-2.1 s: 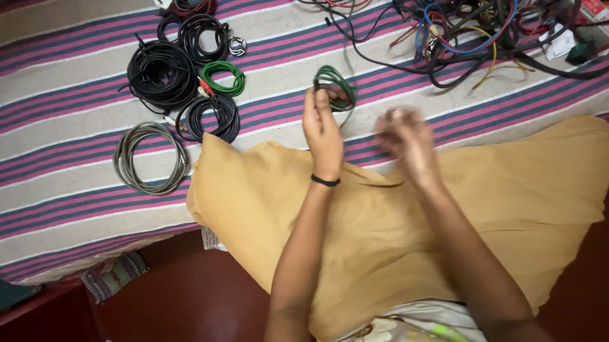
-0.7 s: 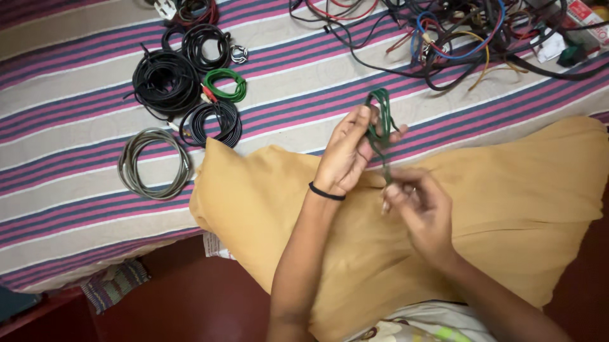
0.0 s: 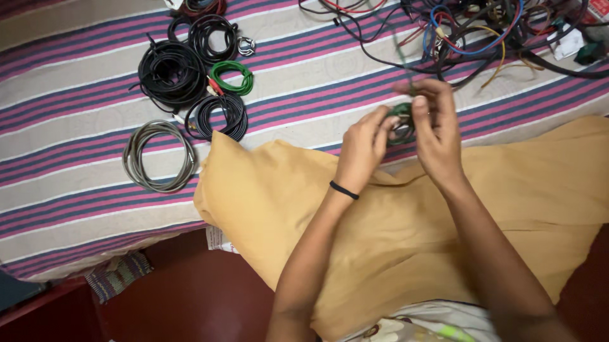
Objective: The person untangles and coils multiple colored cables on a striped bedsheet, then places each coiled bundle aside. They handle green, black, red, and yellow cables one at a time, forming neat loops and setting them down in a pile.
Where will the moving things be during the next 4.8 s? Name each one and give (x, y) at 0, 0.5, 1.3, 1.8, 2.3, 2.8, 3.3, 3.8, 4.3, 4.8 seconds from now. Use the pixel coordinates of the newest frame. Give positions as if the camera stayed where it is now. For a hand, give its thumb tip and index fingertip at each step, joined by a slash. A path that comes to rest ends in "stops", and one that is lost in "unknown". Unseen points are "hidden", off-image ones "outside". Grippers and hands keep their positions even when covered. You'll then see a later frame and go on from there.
dark green cable: (401, 123) (404, 124) (377, 106) (391, 120) (393, 114) (401, 119) (424, 143) (411, 134) (408, 126) (406, 123)
left hand: (392, 118)/(392, 112) (407, 123)/(408, 122) (358, 101)/(372, 108) (373, 106)/(382, 124) (369, 100)/(379, 119) (381, 102)/(388, 125) (416, 126)/(413, 145) (392, 112)/(392, 133) (387, 107)/(392, 133) (389, 111)/(397, 134)
right hand: (419, 97)/(416, 85) (420, 95)/(418, 87) (426, 108)/(410, 106) (399, 124)/(402, 130) (403, 123)/(396, 126) (469, 100)/(444, 101) (461, 90)/(455, 81) (435, 90)/(418, 78) (428, 126)/(433, 113) (411, 136)/(418, 114)

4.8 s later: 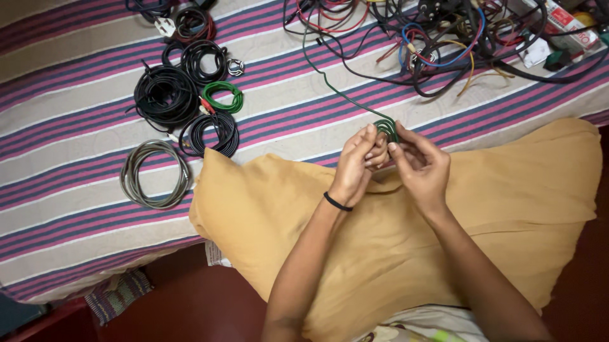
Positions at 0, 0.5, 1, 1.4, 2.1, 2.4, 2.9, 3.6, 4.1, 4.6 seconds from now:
dark green cable: (386, 133) (389, 148) (409, 137) (404, 134) (315, 103) (292, 110) (325, 111) (359, 127) (363, 125) (399, 142)
left hand: (369, 123)/(379, 144) (336, 124)/(395, 152) (410, 147)/(421, 140) (413, 146)/(403, 145) (328, 105)/(329, 107) (305, 109)/(303, 112) (303, 112)/(305, 118) (334, 112)/(369, 107) (355, 122)/(377, 115) (407, 163)/(407, 152)
right hand: (393, 145)/(398, 123) (402, 149)/(403, 134) (416, 141)/(420, 124) (336, 170)/(344, 139) (331, 246)/(349, 188) (338, 217)/(340, 206) (402, 174)/(405, 179) (377, 227)/(374, 223) (368, 236)/(370, 234) (544, 40)/(541, 50)

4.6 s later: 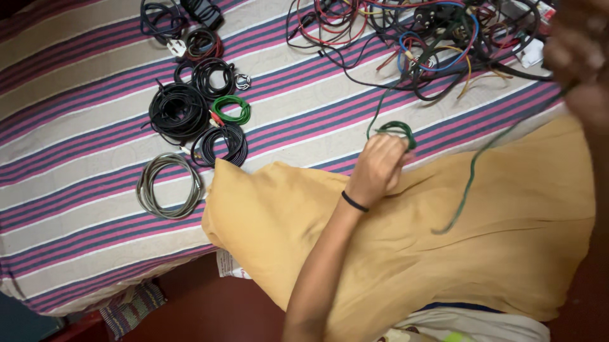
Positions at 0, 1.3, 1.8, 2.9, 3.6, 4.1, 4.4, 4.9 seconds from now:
dark green cable: (397, 134) (332, 122) (356, 123) (378, 135) (388, 148) (391, 155) (372, 134) (321, 117)
left hand: (408, 156)/(407, 145) (345, 130)/(343, 122) (346, 128)/(366, 128) (362, 129)/(377, 136) (375, 133)/(388, 148) (362, 131)/(387, 158) (352, 124)/(364, 141) (294, 117)/(311, 130)
right hand: (524, 24)/(523, 33) (531, 146)/(530, 146) (533, 75)/(544, 74) (392, 135)/(385, 121) (399, 132)/(387, 118) (407, 147)/(378, 135) (399, 136)/(395, 108) (464, 155)/(451, 149)

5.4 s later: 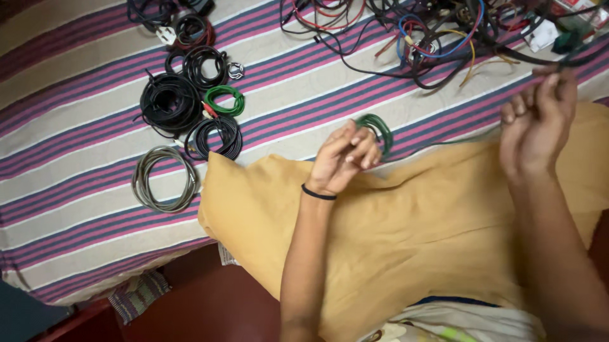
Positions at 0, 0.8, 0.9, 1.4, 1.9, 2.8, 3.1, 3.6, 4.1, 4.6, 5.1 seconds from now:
dark green cable: (375, 134) (411, 140) (411, 138) (379, 128) (359, 124) (402, 133) (404, 138) (396, 142) (388, 134) (406, 147) (421, 132)
left hand: (350, 122)/(354, 144) (418, 141)/(411, 156) (416, 139)/(410, 151) (364, 120)/(387, 133) (340, 115)/(358, 127) (379, 114)/(385, 140) (385, 120)/(388, 146) (389, 126)/(390, 150) (368, 115)/(375, 140) (393, 125)/(391, 151) (414, 138)/(415, 157)
right hand: (551, 82)/(540, 84) (493, 1)/(488, 13) (480, 11)/(473, 19) (444, 106)/(431, 106) (410, 140)/(402, 142) (437, 118)/(431, 116) (418, 122)/(409, 112) (421, 120)/(423, 101) (441, 109)/(443, 98) (431, 112)/(434, 107) (428, 108)/(428, 107)

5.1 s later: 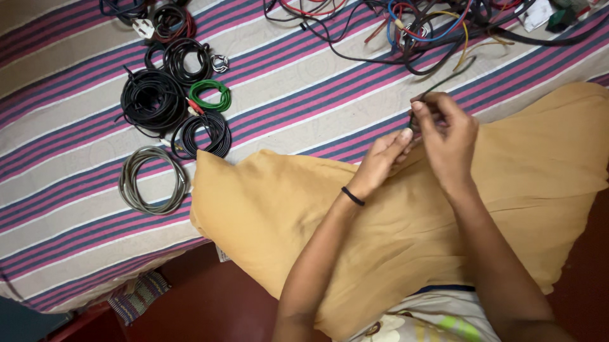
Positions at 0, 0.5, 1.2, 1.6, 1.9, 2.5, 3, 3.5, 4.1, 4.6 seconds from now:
dark green cable: (413, 126) (390, 129) (354, 122) (343, 117) (348, 115) (351, 117) (355, 125) (369, 132) (385, 134) (329, 112)
left hand: (406, 132)/(408, 151) (387, 127)/(395, 141) (337, 114)/(354, 124) (320, 112)/(338, 122) (319, 113)/(334, 128) (320, 109)/(333, 139) (324, 107)/(331, 139) (337, 113)/(342, 148) (357, 117)/(365, 147) (294, 114)/(318, 129)
right hand: (419, 102)/(418, 101) (408, 110)/(396, 112) (359, 149)/(353, 135) (362, 152)/(354, 144) (367, 149)/(357, 144) (373, 143)/(368, 142) (388, 132)/(381, 110) (388, 128)/(379, 119) (396, 120)/(379, 121) (378, 134)/(366, 124)

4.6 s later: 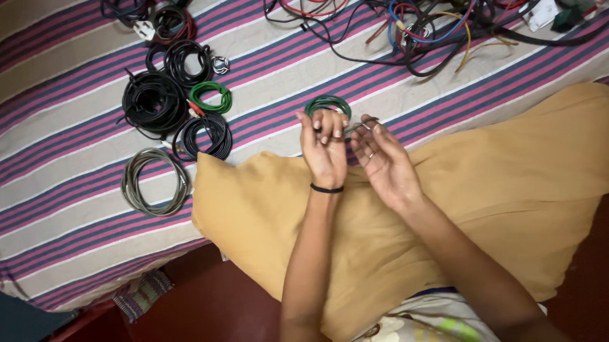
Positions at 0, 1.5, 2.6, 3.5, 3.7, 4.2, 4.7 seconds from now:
dark green cable: (328, 109) (377, 141) (372, 145) (374, 142) (369, 141) (371, 131) (371, 125)
left hand: (293, 113)/(317, 127) (357, 111)/(347, 141) (353, 114)/(350, 144) (363, 120)/(370, 145) (356, 115)/(360, 140) (358, 111)/(362, 137) (358, 114)/(359, 109)
right hand: (379, 131)/(367, 121) (388, 135)/(380, 140) (372, 127)/(370, 114) (377, 136)/(371, 126) (373, 133)/(369, 122) (374, 132)/(372, 113) (369, 127)/(357, 107)

